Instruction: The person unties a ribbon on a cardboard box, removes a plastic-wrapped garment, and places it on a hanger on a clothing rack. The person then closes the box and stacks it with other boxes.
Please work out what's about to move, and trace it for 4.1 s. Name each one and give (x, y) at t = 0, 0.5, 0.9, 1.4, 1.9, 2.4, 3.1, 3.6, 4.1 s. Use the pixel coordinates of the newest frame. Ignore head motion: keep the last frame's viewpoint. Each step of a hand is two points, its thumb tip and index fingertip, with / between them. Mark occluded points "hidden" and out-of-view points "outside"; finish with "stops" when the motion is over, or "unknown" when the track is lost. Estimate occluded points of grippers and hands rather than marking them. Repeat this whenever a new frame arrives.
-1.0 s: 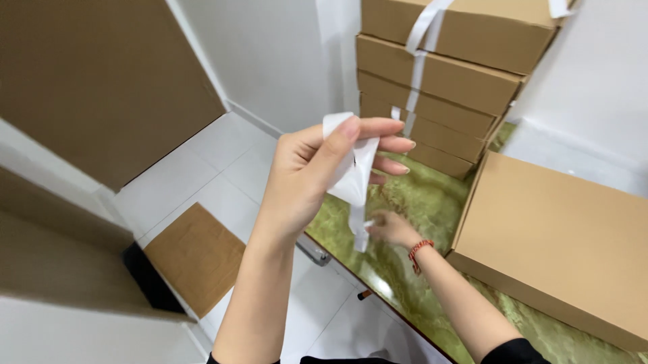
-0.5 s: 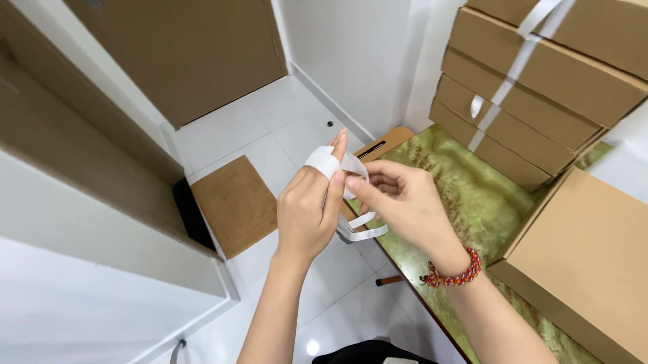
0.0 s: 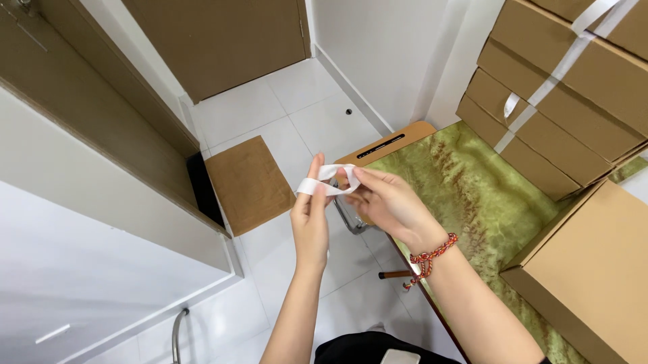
white ribbon: (329, 180) (328, 186) (343, 186) (346, 206) (344, 177) (355, 195) (645, 292) outside outside
left hand: (320, 186)/(315, 159) (309, 203)/(314, 186) (344, 194)/(336, 178) (356, 181)/(357, 180) (338, 138)/(338, 122) (292, 140)/(307, 144) (637, 251)/outside outside outside
right hand: (354, 170)/(341, 168) (360, 153)/(345, 147) (347, 160)/(329, 163) (370, 178)/(362, 195) (342, 203)/(337, 212) (400, 233)/(390, 233) outside outside outside

